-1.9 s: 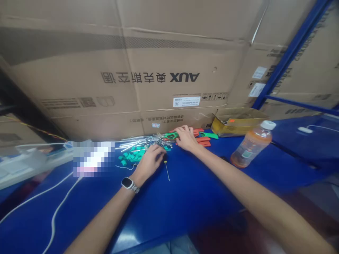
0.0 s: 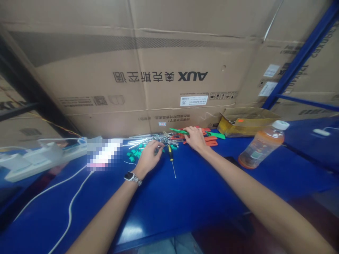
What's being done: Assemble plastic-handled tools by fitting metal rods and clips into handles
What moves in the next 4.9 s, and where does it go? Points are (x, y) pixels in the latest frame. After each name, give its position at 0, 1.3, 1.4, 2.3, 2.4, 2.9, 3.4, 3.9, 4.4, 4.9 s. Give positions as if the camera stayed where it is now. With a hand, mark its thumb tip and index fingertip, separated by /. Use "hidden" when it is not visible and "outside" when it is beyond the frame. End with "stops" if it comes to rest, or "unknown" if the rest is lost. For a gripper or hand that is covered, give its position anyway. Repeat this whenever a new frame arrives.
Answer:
green plastic handle half (cover): (180, 132) (155, 155) (155, 156) (162, 155) (148, 159) stops
green plastic handle half (base): hidden (184, 140) (184, 140) (181, 139) (181, 138) (155, 163) (147, 173) (149, 171) stops
metal rod with white wire assembly: hidden hidden hidden hidden hidden hidden hidden (137, 140) (136, 133) (133, 128)
left hand: (161, 148)/(164, 147) (156, 153)/(153, 140) (155, 152)/(155, 146) (159, 148)/(158, 147) (160, 147)/(160, 147) (140, 146)/(148, 148) (139, 157)/(141, 157) (134, 141)/(140, 139) (138, 135)/(138, 135) (138, 130)/(137, 129)
right hand: (185, 134)/(183, 132) (163, 153)/(160, 149) (163, 155)/(161, 152) (185, 141)/(184, 134) (186, 140)/(184, 135) (158, 166)/(152, 163) (151, 165)/(151, 160) (152, 140)/(155, 142) (149, 127)/(154, 133) (162, 129)/(164, 135)

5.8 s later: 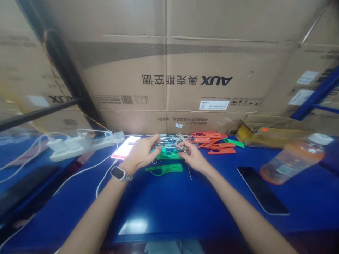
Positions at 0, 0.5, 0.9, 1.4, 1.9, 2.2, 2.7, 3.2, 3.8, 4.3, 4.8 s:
metal rod with white wire assembly: (160, 146) (152, 155) (153, 156) (153, 158) (153, 159) (154, 162) (153, 161) (130, 162) stops
left hand: (162, 146)/(159, 147) (157, 150)/(148, 158) (156, 152)/(149, 160) (156, 154)/(150, 162) (157, 156)/(148, 165) (155, 158)/(156, 158) (153, 160)/(154, 162) (162, 166)/(163, 166) (161, 170)/(162, 170) stops
right hand: (179, 153)/(178, 148) (172, 169)/(172, 162) (171, 160)/(169, 161) (168, 176)/(174, 172) (169, 176)/(171, 175) (170, 172)/(172, 173) (169, 168)/(168, 169) (168, 169)/(165, 170) (169, 175)/(167, 168) (170, 173)/(171, 172) (169, 174)/(166, 173)

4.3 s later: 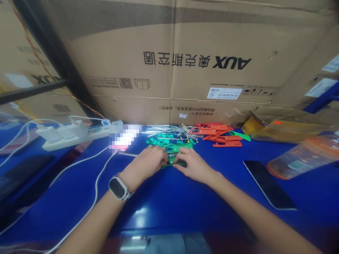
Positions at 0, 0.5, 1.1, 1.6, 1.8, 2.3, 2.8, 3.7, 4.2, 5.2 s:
metal rod with white wire assembly: (132, 155) (130, 155) (130, 155) (150, 157) (129, 154) stops
small teal plastic clip: hidden hidden hidden hidden hidden (162, 137) (171, 143) (168, 147) (165, 148) (167, 160)
left hand: (164, 162)/(165, 165) (163, 164)/(165, 165) (163, 165)/(165, 164) (156, 147)/(157, 149) (155, 146)/(156, 148) (159, 143)/(159, 142) (169, 144)/(168, 144) (171, 151)/(170, 149) (165, 149)/(167, 145) (167, 159)/(167, 159)
right hand: (174, 167)/(175, 165) (173, 167)/(170, 167) (172, 168)/(172, 169) (176, 163)/(172, 162) (171, 144)/(170, 144) (163, 136)/(163, 136) (171, 148)/(172, 140) (169, 147)/(174, 146) (165, 152)/(170, 151) (172, 167)/(172, 164)

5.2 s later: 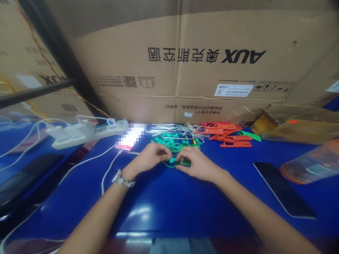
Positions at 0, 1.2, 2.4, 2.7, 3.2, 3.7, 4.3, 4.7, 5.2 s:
green plastic handle half (base): (177, 162) (178, 162) (177, 163) (176, 162) (176, 164) (178, 163) (178, 163) (184, 165) (192, 170)
metal rod with white wire assembly: (135, 153) (136, 153) (138, 153) (138, 154) (139, 155) (142, 155) (143, 153) (146, 153) (146, 153)
small teal plastic clip: (173, 159) (172, 160) (176, 160) (177, 160) (178, 163) (179, 161) (180, 162) (182, 164) (184, 166)
left hand: (172, 158)/(172, 158) (166, 159)/(169, 158) (172, 159)/(173, 157) (169, 163)/(171, 161) (169, 164)/(172, 162) (174, 167)/(172, 162) (174, 164)/(173, 164) (176, 164)/(178, 168) (173, 162)/(176, 166)
right hand: (177, 167)/(177, 164) (178, 167)/(178, 163) (175, 162)/(177, 162) (179, 162)/(177, 161) (177, 165)/(178, 163) (180, 164)/(179, 161) (180, 163)/(181, 162) (185, 162)/(182, 161) (186, 161)/(184, 163)

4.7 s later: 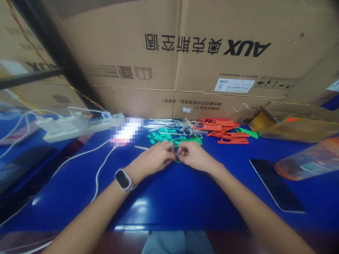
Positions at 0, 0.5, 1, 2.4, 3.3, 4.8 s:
green plastic handle half (base): (180, 161) (188, 166) (189, 166) (184, 161) (181, 159) (188, 160)
left hand: (172, 159)/(175, 163) (169, 157)/(172, 162) (170, 160)/(172, 162) (178, 164)/(173, 162) (178, 163)/(179, 155) (174, 159)/(176, 150)
right hand: (182, 158)/(179, 157) (182, 157)/(181, 158) (185, 156)/(181, 158) (185, 156)/(184, 159) (183, 155)/(185, 153) (189, 150)/(183, 146)

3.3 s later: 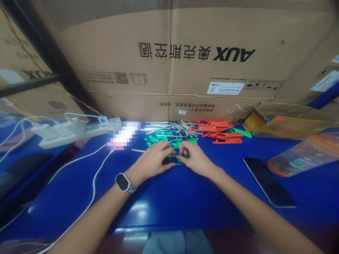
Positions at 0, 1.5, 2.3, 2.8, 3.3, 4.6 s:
right hand: (179, 156)/(181, 155) (185, 151)/(179, 147) (182, 152)/(183, 151) (186, 152)/(183, 154) (185, 154)/(184, 153) (186, 156)/(180, 153)

